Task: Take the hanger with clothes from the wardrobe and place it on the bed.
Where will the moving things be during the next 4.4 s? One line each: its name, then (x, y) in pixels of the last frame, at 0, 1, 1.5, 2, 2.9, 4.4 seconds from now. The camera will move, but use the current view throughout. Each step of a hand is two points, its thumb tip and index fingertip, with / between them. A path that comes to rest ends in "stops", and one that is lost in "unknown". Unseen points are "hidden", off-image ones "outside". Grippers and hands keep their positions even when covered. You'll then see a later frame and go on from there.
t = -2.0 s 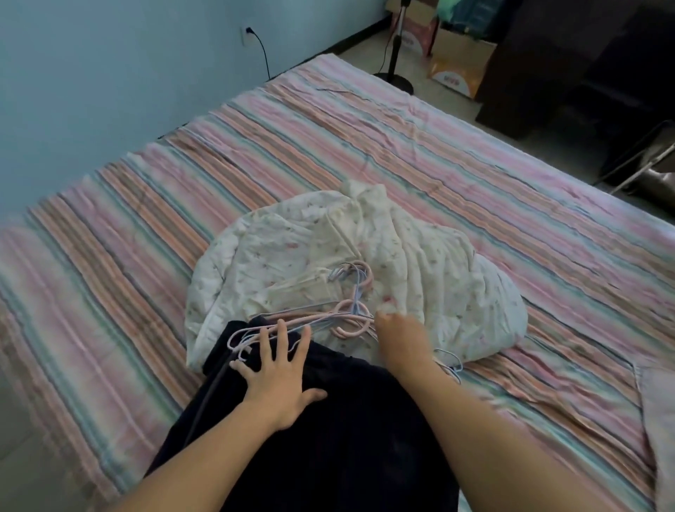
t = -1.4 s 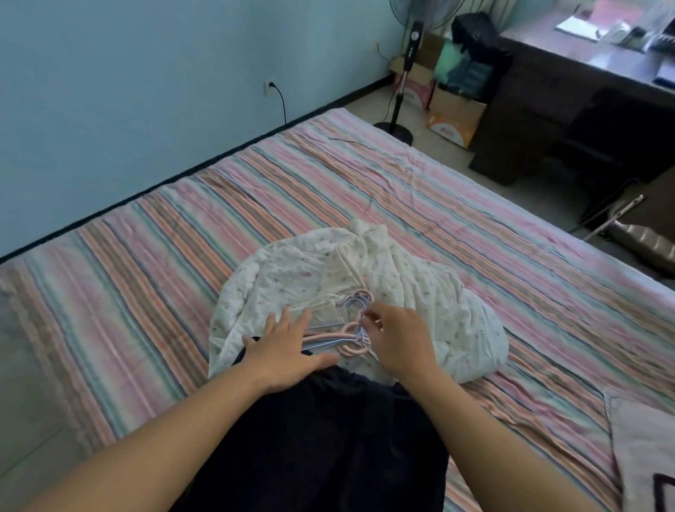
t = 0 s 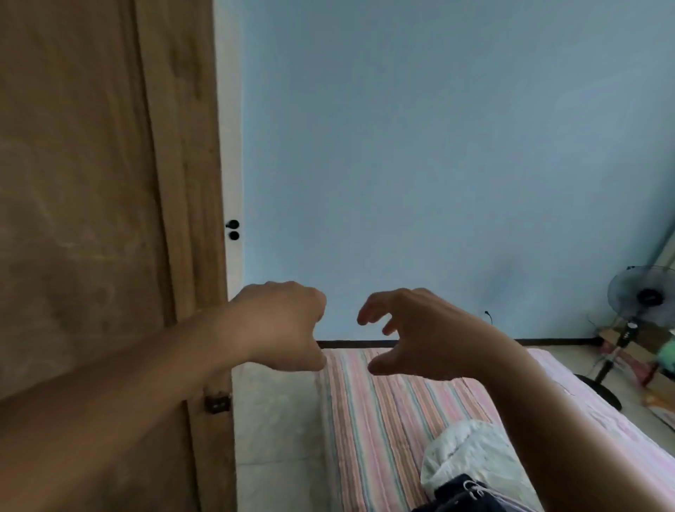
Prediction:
left hand: (320, 354)/(318, 319) outside unknown
right hand: (363, 363)/(352, 316) outside unknown

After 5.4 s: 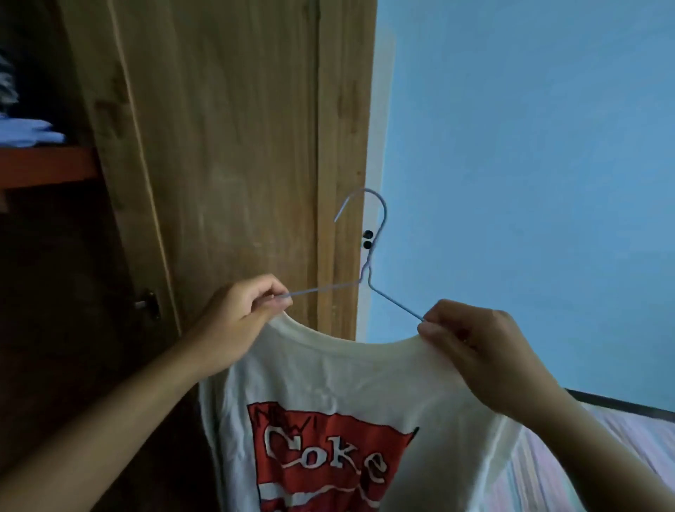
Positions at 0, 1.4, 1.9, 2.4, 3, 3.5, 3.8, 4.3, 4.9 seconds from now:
white Coke T-shirt on wire hanger: (348, 433) outside outside outside outside outside outside outside hidden
left hand: (290, 297)/(288, 309) outside outside outside outside outside outside (495, 402)/(492, 346) (278, 347)/(261, 286)
right hand: (421, 324)/(434, 346) outside outside outside outside outside outside (529, 407)/(554, 362) (277, 368)/(280, 309)

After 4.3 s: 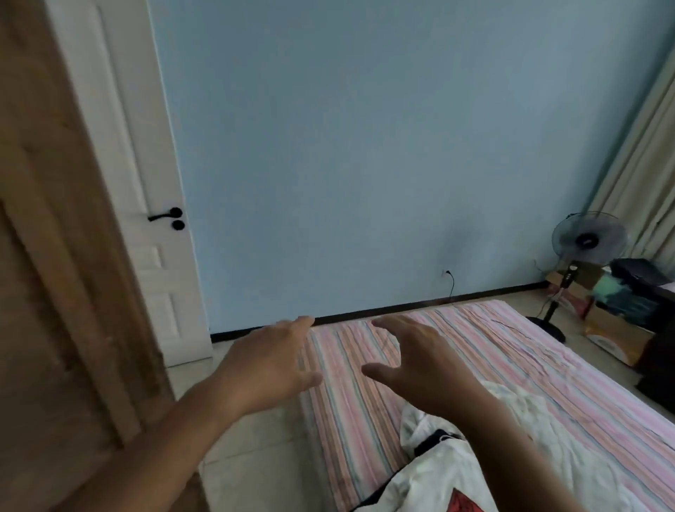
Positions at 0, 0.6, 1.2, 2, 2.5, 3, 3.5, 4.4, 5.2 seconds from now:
gray T-shirt on pink hanger: hidden hidden hidden hidden hidden hidden hidden outside (334, 487)
left hand: (329, 372)/(318, 314) outside unknown
right hand: (357, 364)/(369, 312) outside unknown

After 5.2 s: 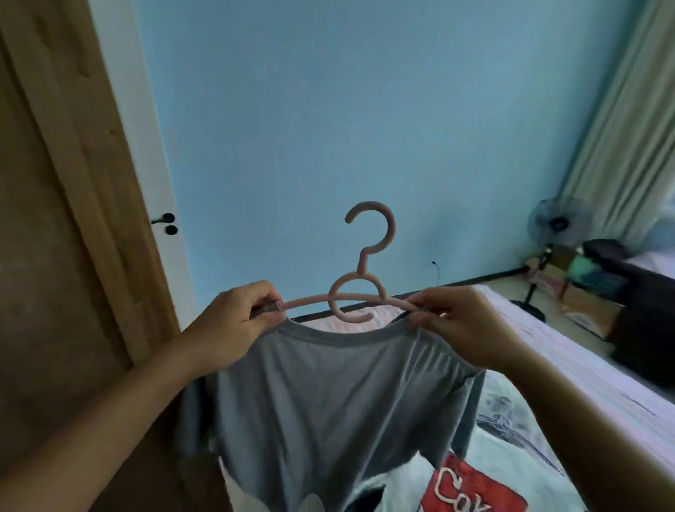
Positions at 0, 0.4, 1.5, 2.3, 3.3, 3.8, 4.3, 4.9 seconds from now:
gray T-shirt on pink hanger: (332, 406) (399, 466) (494, 490) (491, 491) (428, 483) (428, 483) hidden hidden
left hand: (284, 313)/(282, 315) (357, 337)/(356, 338) (483, 416)/(483, 414) (476, 443)/(472, 414) (472, 367)/(456, 333) (286, 376)/(265, 322) outside unknown
right hand: (410, 316)/(400, 310) (505, 379)/(493, 368) (568, 453)/(564, 452) (535, 457)/(529, 446) (474, 367)/(483, 344) (292, 357)/(301, 310) outside unknown

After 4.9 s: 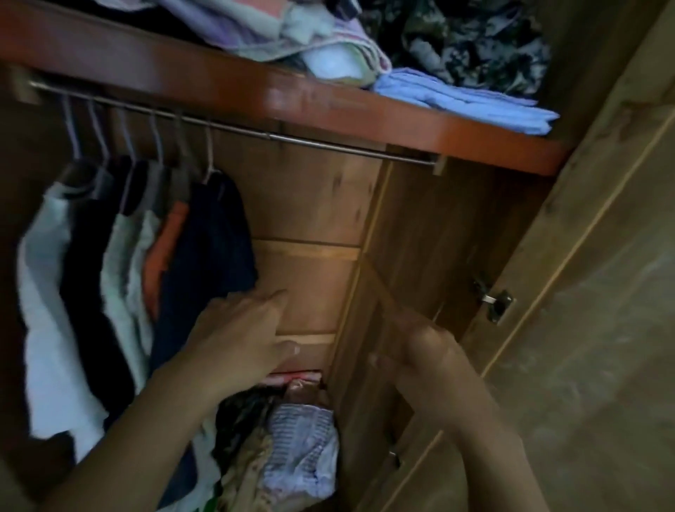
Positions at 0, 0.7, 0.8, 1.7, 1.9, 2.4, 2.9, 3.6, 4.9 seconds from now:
navy and gray jacket on pink hanger: (206, 285) (206, 285) (206, 285) (234, 296) (256, 305) (306, 325) (337, 337) (418, 420) hidden
left hand: (307, 341)/(294, 294) (161, 269)/(150, 237) (162, 267)/(148, 239) (190, 235)/(176, 215) (208, 239)/(189, 222) (268, 247)/(248, 200) (315, 232)/(310, 235) (443, 263)/(442, 275) unknown
right hand: (373, 355)/(378, 314) (163, 234)/(186, 221) (165, 226)/(185, 233) (245, 196)/(244, 202) (271, 197)/(276, 205) (344, 237)/(342, 237) (406, 263)/(408, 273) (582, 375)/(568, 373) unknown

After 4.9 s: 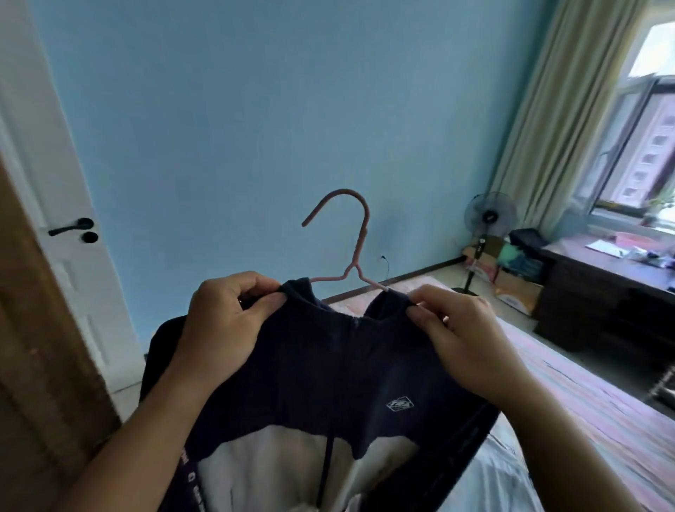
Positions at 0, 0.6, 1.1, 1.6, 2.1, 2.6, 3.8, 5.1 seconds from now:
navy and gray jacket on pink hanger: (332, 412) (427, 499) (464, 498) (448, 474) (434, 483) (417, 494) (417, 494) hidden
left hand: (284, 292)/(291, 293) (403, 350)/(409, 352) (447, 387)/(449, 387) (445, 389)/(449, 385) (441, 434)/(433, 403) (433, 435)/(434, 408) (323, 355)/(308, 317) unknown
right hand: (411, 310)/(404, 316) (551, 410)/(533, 405) (535, 420)/(527, 421) (506, 412)/(502, 416) (468, 422)/(473, 419) (462, 433)/(474, 418) (328, 363)/(334, 318) unknown

